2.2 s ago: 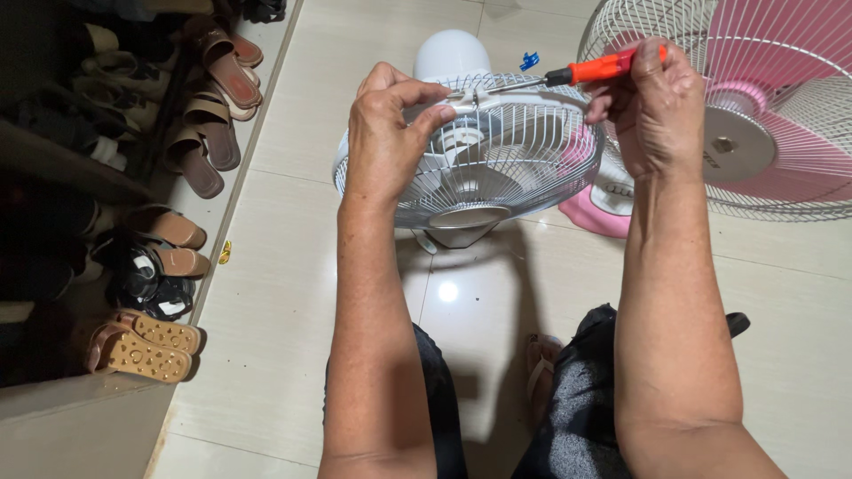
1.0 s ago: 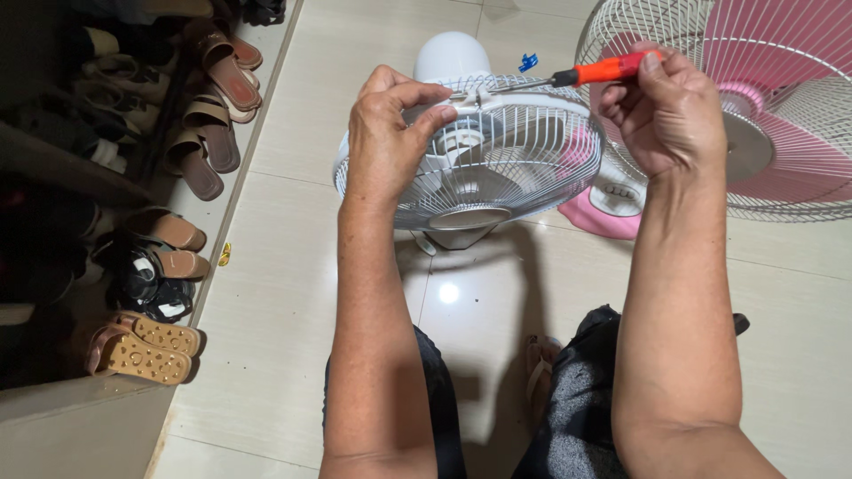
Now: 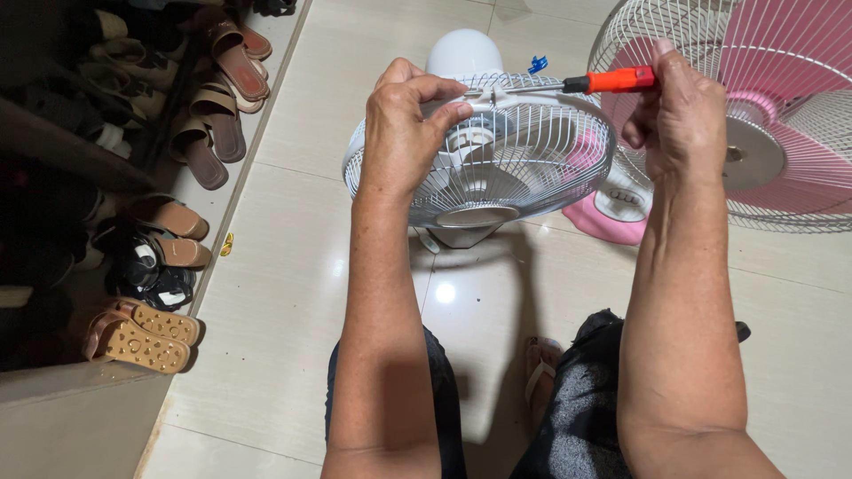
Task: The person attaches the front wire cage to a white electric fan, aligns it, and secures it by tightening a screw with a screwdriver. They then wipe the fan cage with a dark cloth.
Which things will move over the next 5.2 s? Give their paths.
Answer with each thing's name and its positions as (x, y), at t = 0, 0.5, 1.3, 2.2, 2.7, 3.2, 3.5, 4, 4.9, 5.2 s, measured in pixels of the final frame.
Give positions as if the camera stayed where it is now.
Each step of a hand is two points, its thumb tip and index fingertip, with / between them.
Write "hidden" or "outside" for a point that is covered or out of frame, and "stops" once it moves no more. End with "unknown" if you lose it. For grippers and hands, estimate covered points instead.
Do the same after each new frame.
right hand: (668, 42)/(654, 85) (656, 66)/(656, 43) (663, 42)/(653, 73) (656, 56)/(653, 47) (660, 46)/(654, 77) (665, 50)/(662, 45) (664, 65)/(659, 53) (662, 59)/(654, 49) (666, 39)/(649, 82) (674, 51)/(655, 56)

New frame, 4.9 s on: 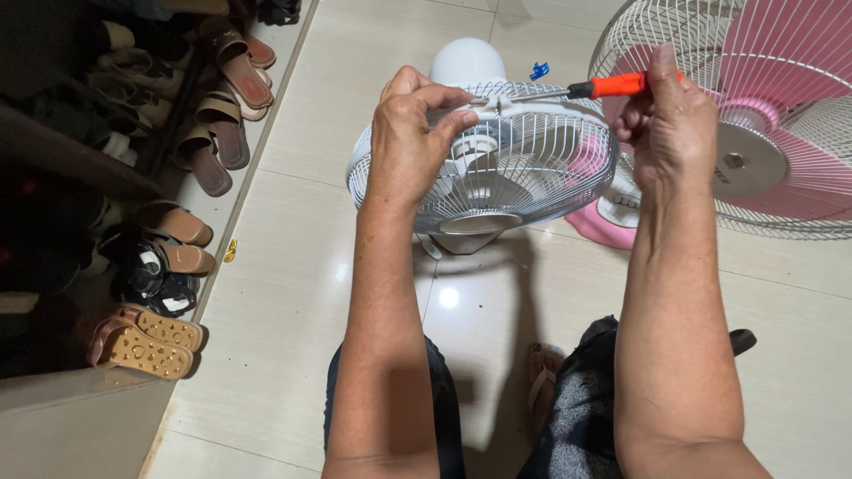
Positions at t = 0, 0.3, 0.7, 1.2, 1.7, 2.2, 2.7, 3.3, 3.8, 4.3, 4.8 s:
white electric fan: (479, 164) (479, 165) (477, 165) (476, 163) (472, 162) (461, 162) (452, 160) (460, 156) (462, 150) stops
orange-handled screwdriver: (604, 87) (611, 83) (600, 84) (597, 85) (598, 86) (597, 96) (605, 104) (606, 98) (595, 88) (603, 105) (598, 98)
right hand: (667, 44)/(650, 87) (675, 56)/(656, 61) (660, 65)/(656, 56) (642, 76)/(639, 67) (641, 62)/(640, 81) (612, 110)/(626, 79) (618, 111)/(611, 108) (615, 88)/(613, 116) (601, 98)/(600, 81) (613, 104)/(606, 114) (603, 103)/(595, 105)

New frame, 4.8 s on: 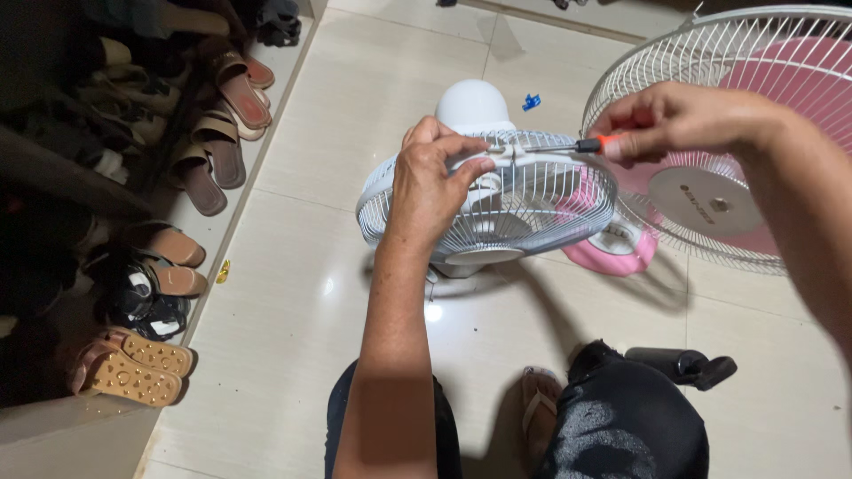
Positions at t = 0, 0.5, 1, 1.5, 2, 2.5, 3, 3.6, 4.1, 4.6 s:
white electric fan: (485, 197) (492, 195) (493, 195) (490, 195) (489, 200) (488, 199) (491, 202) (500, 202) stops
right hand: (611, 151)/(601, 151) (611, 145)/(617, 126) (606, 148)/(600, 150) (605, 146)/(596, 149) (648, 117)/(648, 109) (667, 119)/(657, 114) (668, 116)/(653, 123) (665, 108)/(648, 112) (655, 119)/(653, 110) (660, 129)/(657, 114)

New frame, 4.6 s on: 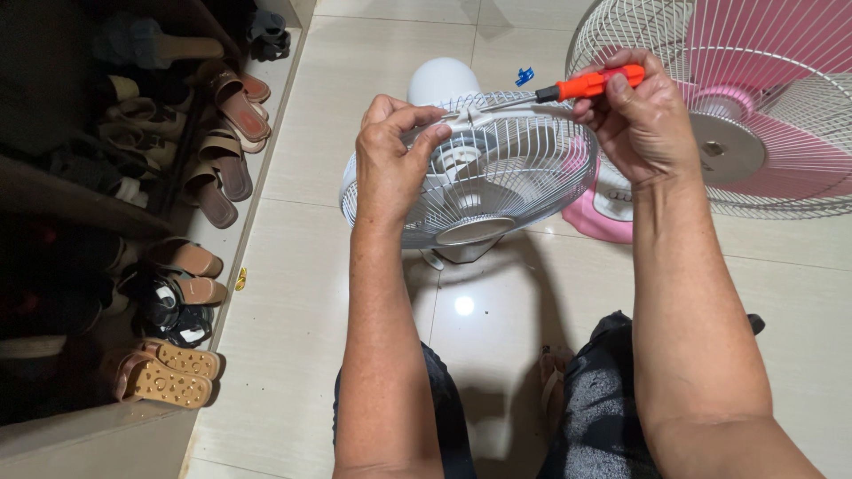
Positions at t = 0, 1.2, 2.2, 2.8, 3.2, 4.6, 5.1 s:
right hand: (615, 76)/(614, 63) (610, 70)/(609, 66) (635, 63)/(626, 46) (628, 53)/(615, 78) (632, 53)/(622, 47) (636, 70)/(633, 46) (623, 59)/(607, 75)

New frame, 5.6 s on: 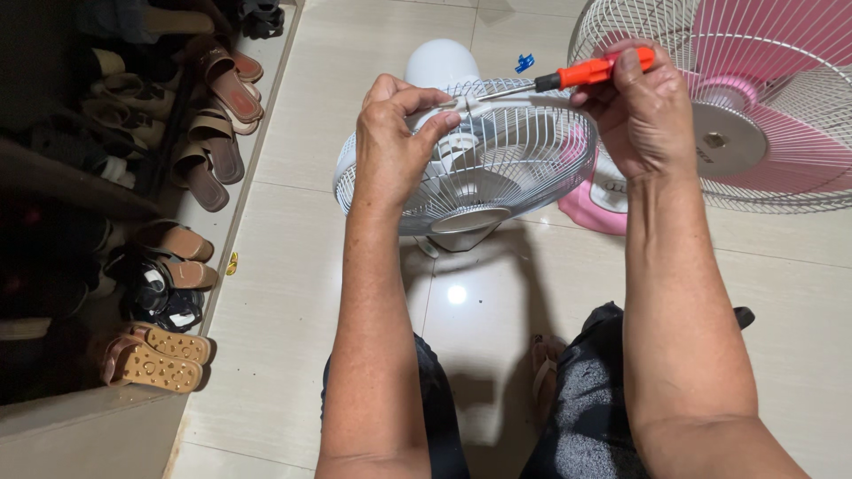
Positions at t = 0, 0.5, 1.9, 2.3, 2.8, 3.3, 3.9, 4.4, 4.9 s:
white electric fan: (463, 160) (468, 159) (461, 143) (463, 151) (467, 168) (493, 150) (503, 137) (440, 144) (419, 152)
orange-handled screwdriver: (571, 76) (573, 77) (623, 260) stops
dark cloth: hidden hidden (587, 328) (662, 164) (521, 82) (597, 159) (532, 223) (534, 191) (537, 185)
left hand: (458, 120)/(447, 96) (462, 117)/(450, 95) (453, 98)/(445, 83) (456, 93)/(441, 72) (494, 118)/(457, 82) (511, 159)/(456, 75) (517, 143)/(440, 81) (420, 122)/(340, 104) (390, 132)/(321, 117)
right hand: (628, 53)/(618, 54) (639, 40)/(615, 59) (584, 334)/(592, 316) (692, 154)/(706, 109) (530, 36)/(533, 38) (624, 146)/(611, 141) (536, 161)/(497, 147) (517, 161)/(503, 162) (542, 187)/(541, 180)

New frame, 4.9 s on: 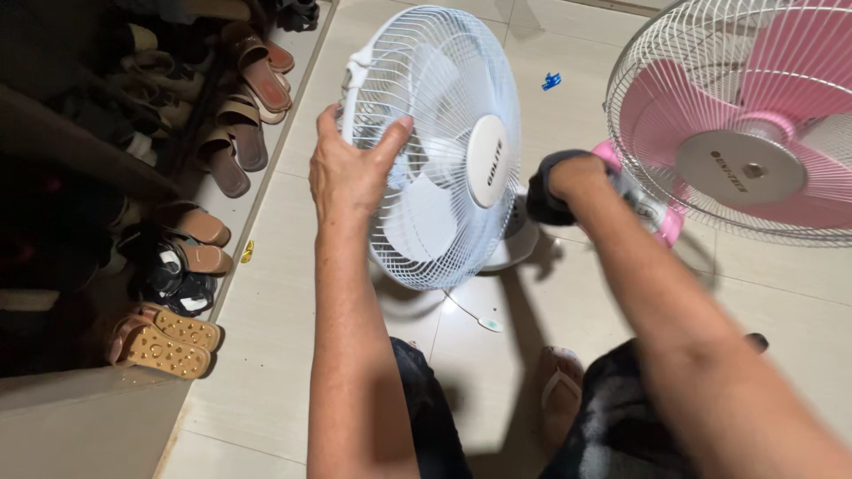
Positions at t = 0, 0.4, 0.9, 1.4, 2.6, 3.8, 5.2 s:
white electric fan: (437, 152) (427, 152) (428, 150) (431, 149) (430, 166) (429, 137) (461, 147)
dark cloth: (551, 192) (547, 217) (500, 254) (517, 249) (452, 73) (491, 165) (515, 35)
left hand: (408, 130)/(339, 109) (395, 125)/(325, 105) (388, 130)/(326, 108) (399, 123)/(333, 101) (406, 133)/(336, 95) (413, 113)/(338, 74) (469, 129)/(407, 68)
right hand: (556, 194)/(556, 187) (547, 171)/(548, 168) (500, 214)/(489, 209) (529, 200)/(525, 207) (404, 60)/(415, 24) (459, 207)/(478, 157) (510, 38)/(512, 10)

